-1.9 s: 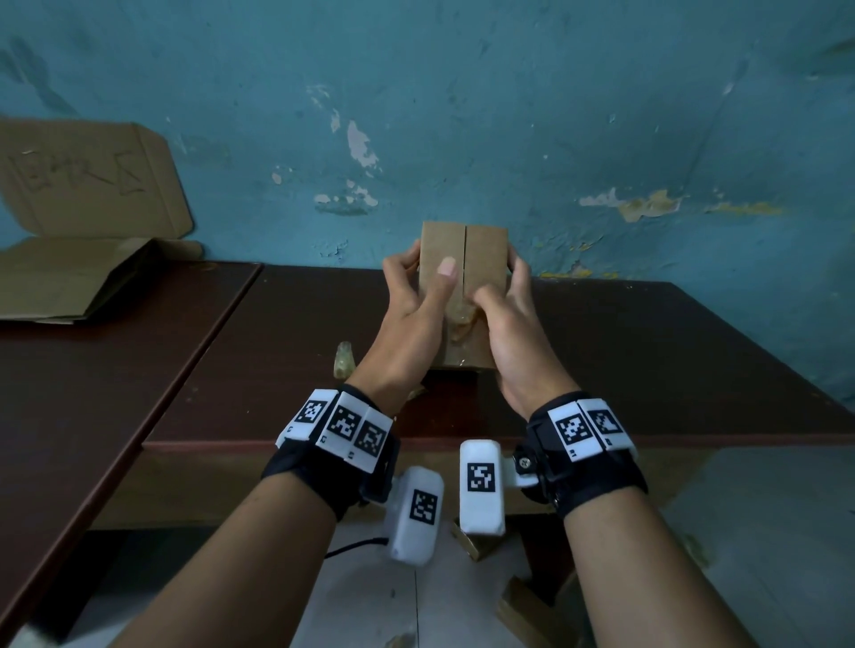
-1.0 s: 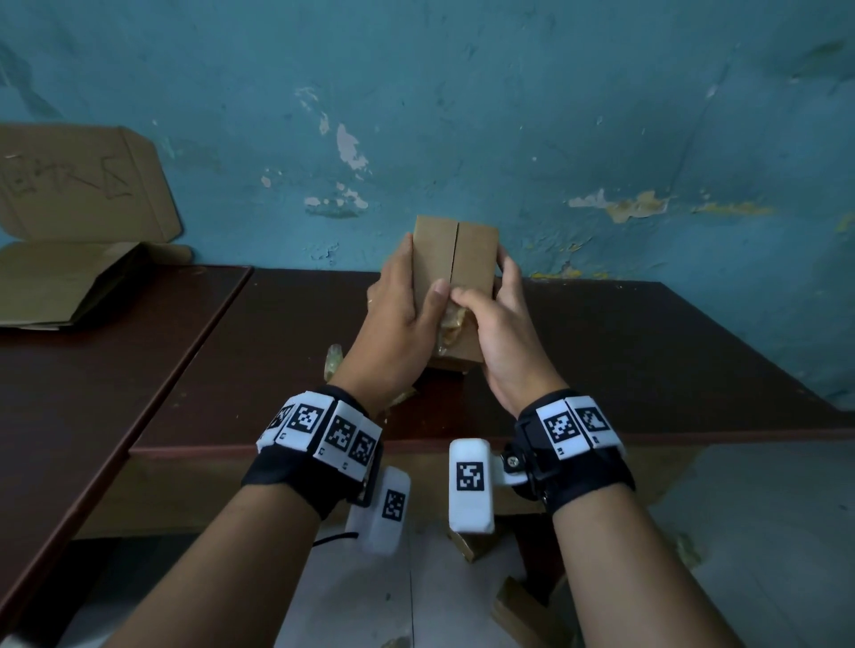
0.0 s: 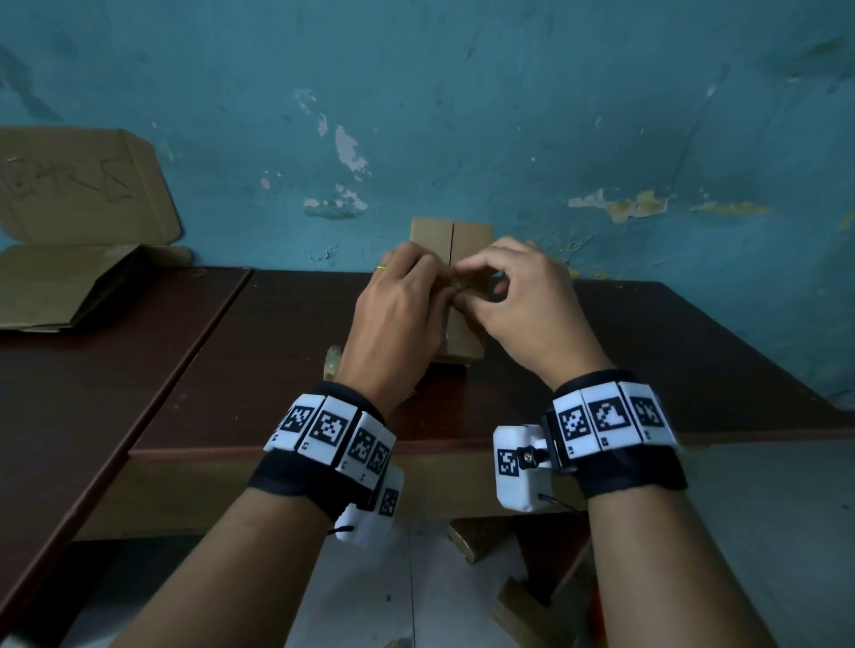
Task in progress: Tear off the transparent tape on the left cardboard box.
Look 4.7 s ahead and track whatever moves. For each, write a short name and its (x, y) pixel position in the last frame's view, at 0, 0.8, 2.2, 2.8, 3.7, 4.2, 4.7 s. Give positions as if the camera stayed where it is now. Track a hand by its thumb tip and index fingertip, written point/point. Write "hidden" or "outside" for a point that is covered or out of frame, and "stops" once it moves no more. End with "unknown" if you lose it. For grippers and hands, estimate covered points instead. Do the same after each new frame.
strip of transparent tape: hidden (459, 299) (453, 311) (436, 287) (460, 318) (449, 312) hidden
left hand: (443, 288)/(443, 285) (446, 295)/(453, 289) (444, 287)/(425, 286) (440, 286)/(424, 284) (444, 293)/(443, 286) (444, 310)/(441, 291) (446, 319)/(444, 312)
right hand: (458, 297)/(454, 274) (476, 291)/(464, 285) (461, 285)/(472, 228) (434, 295)/(526, 239) (473, 283)/(471, 242) (459, 305)/(468, 236) (463, 304)/(472, 229)

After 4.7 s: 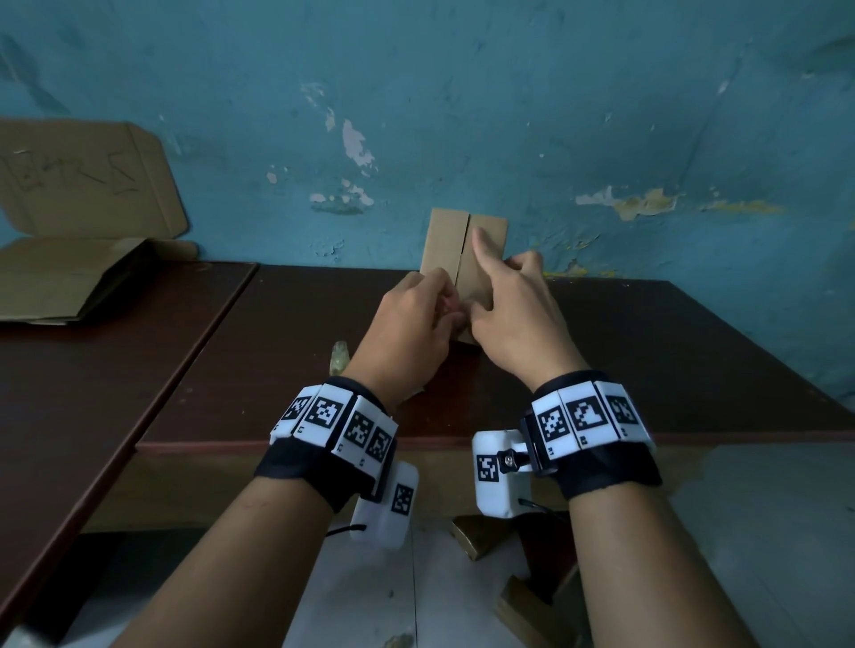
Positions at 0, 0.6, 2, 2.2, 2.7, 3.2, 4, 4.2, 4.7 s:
small brown cardboard box: (464, 275) (466, 274) (463, 284) (463, 284) (460, 283) (461, 286) (459, 296) stops
left hand: (454, 316)/(452, 308) (453, 316)/(455, 308) (447, 258)/(432, 240) (435, 248)/(423, 244) (450, 303)/(440, 271) (444, 311)/(439, 280) (436, 296)/(442, 279) (438, 298)/(442, 277) (444, 297)/(442, 281)
right hand: (472, 301)/(481, 224) (473, 292)/(483, 222) (452, 294)/(462, 254) (446, 287)/(461, 269) (465, 257)/(504, 242) (483, 270)/(478, 261) (477, 293)/(473, 260) (470, 294)/(471, 260) (470, 300)/(468, 264)

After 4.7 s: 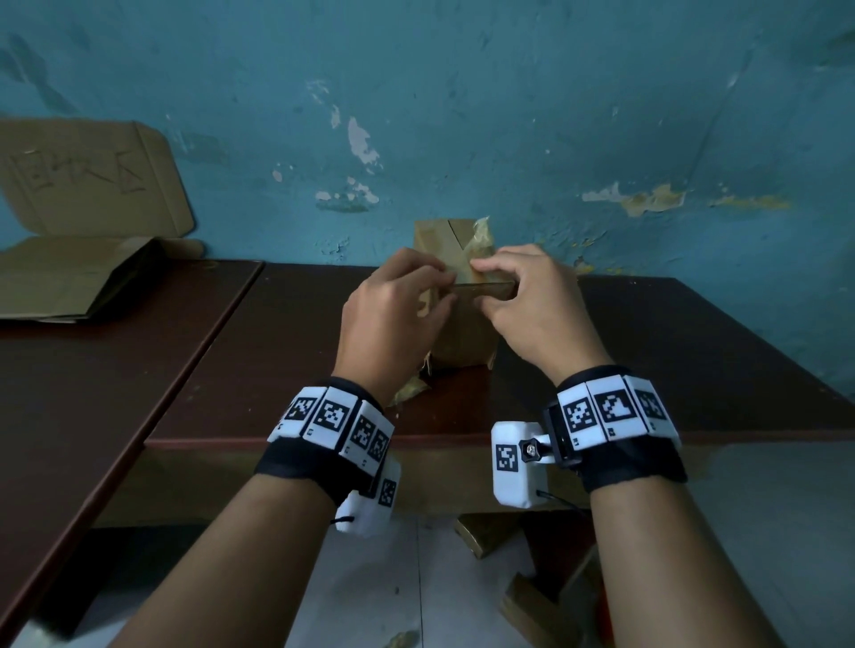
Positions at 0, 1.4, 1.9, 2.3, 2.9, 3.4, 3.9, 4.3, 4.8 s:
left hand: (450, 294)/(448, 279) (429, 276)/(429, 278) (447, 293)/(443, 291) (449, 280)/(436, 281) (455, 281)/(429, 274) (452, 282)/(429, 282) (449, 278)/(429, 282) (445, 277)/(430, 282) (441, 278)/(431, 277)
right hand: (476, 298)/(474, 261) (458, 292)/(466, 262) (473, 280)/(467, 260) (452, 297)/(468, 258) (468, 268)/(466, 280) (462, 265)/(463, 281) (461, 264)/(466, 286) (463, 265)/(461, 277) (454, 278)/(453, 266)

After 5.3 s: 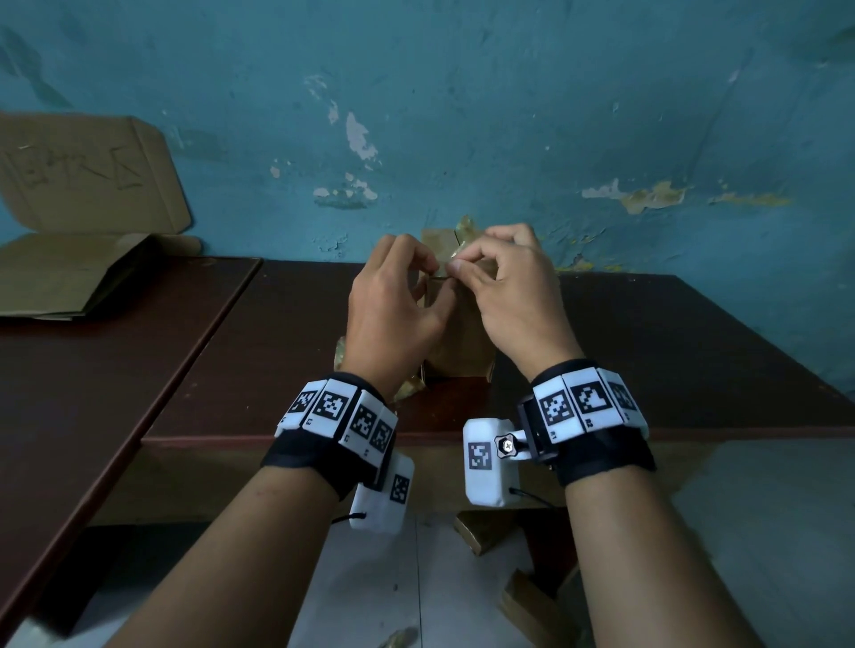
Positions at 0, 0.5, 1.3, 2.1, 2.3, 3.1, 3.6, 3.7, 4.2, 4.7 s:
strip of transparent tape: (449, 266) (445, 266) (448, 266) (447, 269) (448, 270) (449, 282) stops
left hand: (454, 278)/(431, 272) (452, 274)/(431, 272) (454, 277)/(433, 272) (457, 283)/(437, 273) (449, 278)/(437, 270) (445, 288)/(436, 276) (430, 294)/(433, 276) (423, 299)/(432, 278) (432, 304)/(421, 286) (441, 297)/(417, 293)
right hand: (453, 261)/(455, 271) (446, 257)/(449, 269) (447, 261)/(450, 270) (445, 261)/(448, 265) (447, 262)/(449, 265) (450, 295)/(450, 267) (462, 292)/(461, 255) (462, 292)/(462, 257) (465, 303)/(463, 258) (468, 296)/(472, 263)

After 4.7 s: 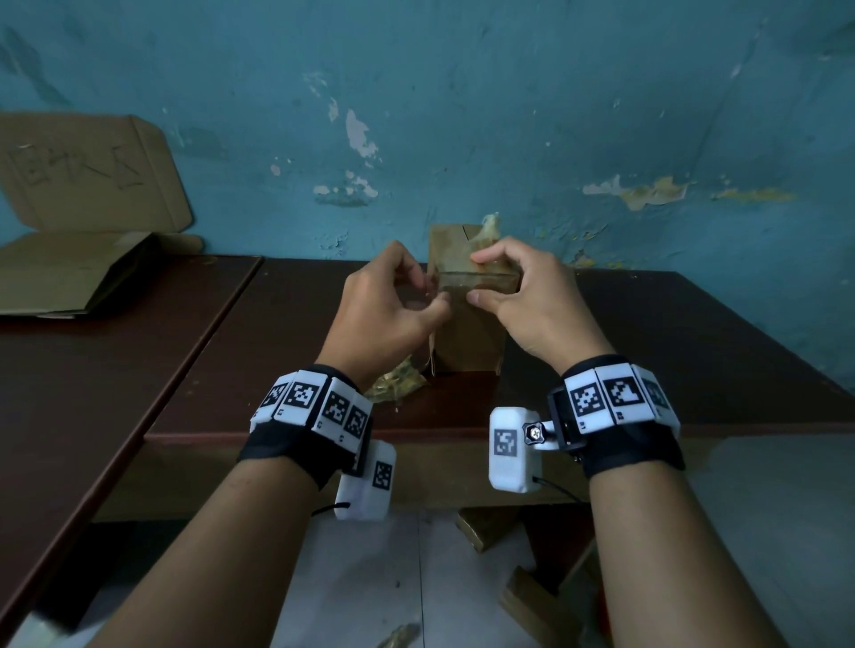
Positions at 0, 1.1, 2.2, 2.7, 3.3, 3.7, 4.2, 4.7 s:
left hand: (441, 294)/(418, 290) (415, 296)/(432, 288) (422, 285)/(423, 281) (435, 285)/(413, 245) (429, 272)/(428, 267) (427, 261)/(430, 264) (431, 282)/(430, 254) (424, 274)/(440, 271)

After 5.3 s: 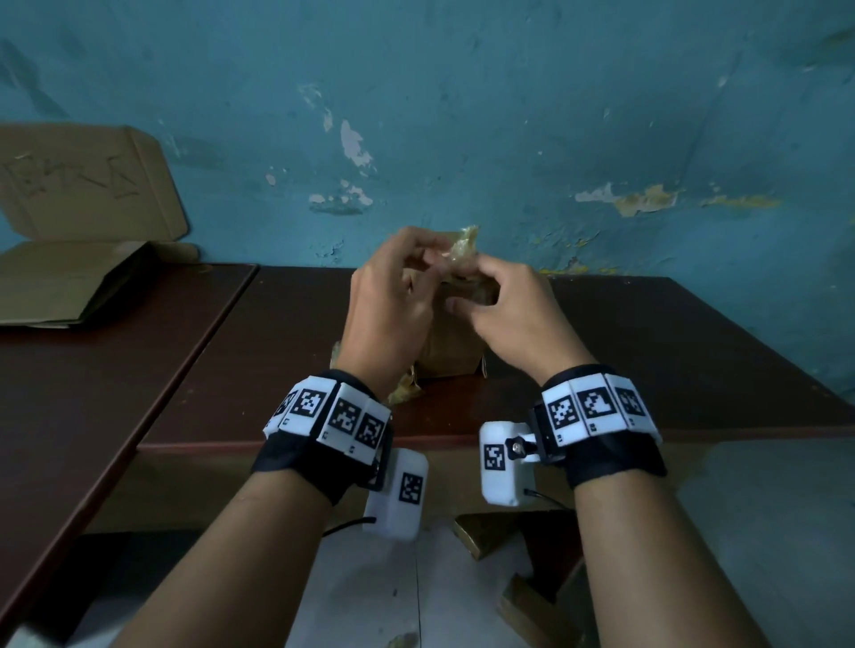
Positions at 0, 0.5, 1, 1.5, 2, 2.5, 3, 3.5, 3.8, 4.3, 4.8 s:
strip of transparent tape: (448, 266) (454, 267) (459, 273) (479, 270) (505, 276) (510, 275) (485, 282) (495, 287) (495, 296) (505, 248) (444, 266)
left hand: (439, 266)/(442, 242) (417, 277)/(422, 240) (435, 292)/(436, 271) (432, 294)/(430, 277) (441, 292)/(447, 274) (438, 291)/(443, 278) (439, 291)/(444, 280) (439, 290)/(443, 279) (433, 288)/(436, 275) (446, 294)/(444, 262) (439, 265)/(435, 261)
right hand: (444, 297)/(445, 270) (449, 277)/(459, 268) (465, 263)/(472, 268) (494, 252)/(494, 258) (534, 256)/(526, 256) (516, 266)/(521, 264) (470, 295)/(481, 275) (495, 298)/(509, 290) (506, 299)/(524, 292) (487, 254)/(503, 243) (457, 267)/(453, 248)

